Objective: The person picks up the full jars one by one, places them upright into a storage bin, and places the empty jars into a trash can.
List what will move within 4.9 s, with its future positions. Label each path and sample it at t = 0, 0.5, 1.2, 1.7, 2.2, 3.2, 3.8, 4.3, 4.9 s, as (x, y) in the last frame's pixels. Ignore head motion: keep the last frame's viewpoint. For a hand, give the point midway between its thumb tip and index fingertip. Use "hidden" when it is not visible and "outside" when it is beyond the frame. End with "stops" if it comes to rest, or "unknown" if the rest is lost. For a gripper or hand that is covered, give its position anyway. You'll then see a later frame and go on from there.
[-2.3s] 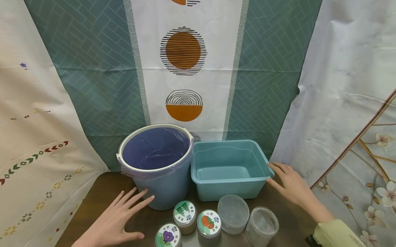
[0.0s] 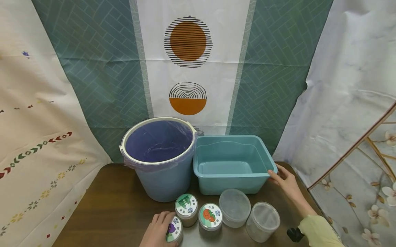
full jar with purple-picture lid: (173, 231) (172, 229) (194, 192) (218, 164) (223, 144) (212, 141) (211, 165) stops
left hand: (175, 231) (175, 229) (197, 192) (222, 163) (226, 144) (217, 140) (219, 137) (223, 139) (221, 166)

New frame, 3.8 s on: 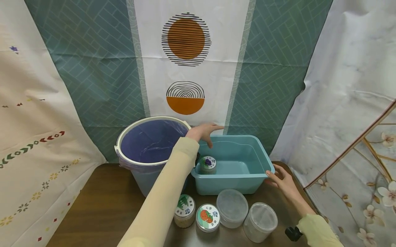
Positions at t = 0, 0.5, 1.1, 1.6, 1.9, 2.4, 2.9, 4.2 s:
full jar with green-picture lid: (184, 211) (184, 211) (184, 211) (184, 211) (184, 211) (184, 211) (186, 211) (193, 198)
left hand: (217, 137) (221, 139) (219, 167) (201, 192) (192, 200) (182, 207) (188, 209) (194, 198)

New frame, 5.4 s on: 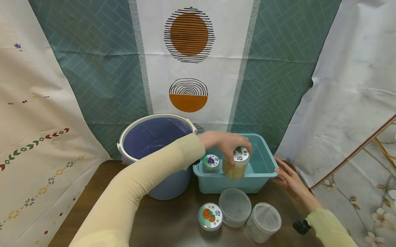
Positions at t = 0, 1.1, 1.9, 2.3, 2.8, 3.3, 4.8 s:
full jar with green-picture lid: (236, 162) (233, 148) (228, 161) stops
left hand: (242, 161) (237, 145) (240, 143) (240, 142) (244, 136) (237, 132) (146, 163)

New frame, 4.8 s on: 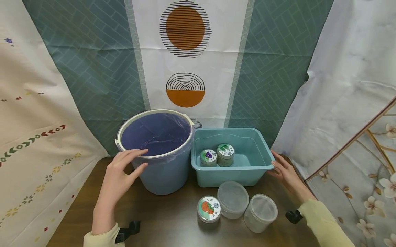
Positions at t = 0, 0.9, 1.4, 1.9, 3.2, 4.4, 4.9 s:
tall empty clear jar: (260, 213) (260, 213) (260, 213) (260, 213) (260, 213) (260, 206) (253, 194)
right hand: (271, 156) (271, 156) (271, 156) (271, 156) (250, 198) (254, 203) (245, 191)

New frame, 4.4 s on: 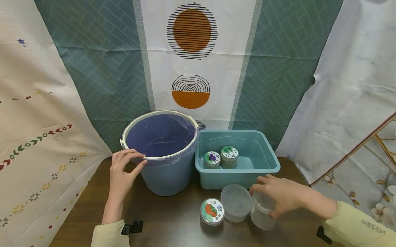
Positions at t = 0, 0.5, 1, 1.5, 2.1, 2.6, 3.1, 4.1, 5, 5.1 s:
tall empty clear jar: (264, 210) (257, 198) (240, 180) (221, 156) (188, 113) (173, 103) (164, 107) (164, 149) hidden hidden
right hand: (259, 206) (250, 194) (232, 175) (212, 147) (177, 102) (162, 93) (155, 99) (153, 111) (161, 116) (162, 117)

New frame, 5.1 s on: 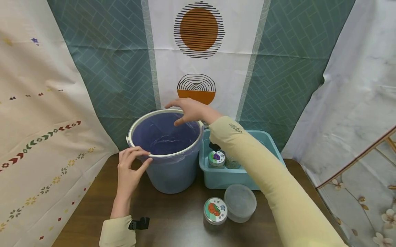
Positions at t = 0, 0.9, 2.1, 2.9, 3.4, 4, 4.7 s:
right hand: (168, 116) (198, 148) (230, 198) (233, 207) (232, 208) (232, 209) (235, 204)

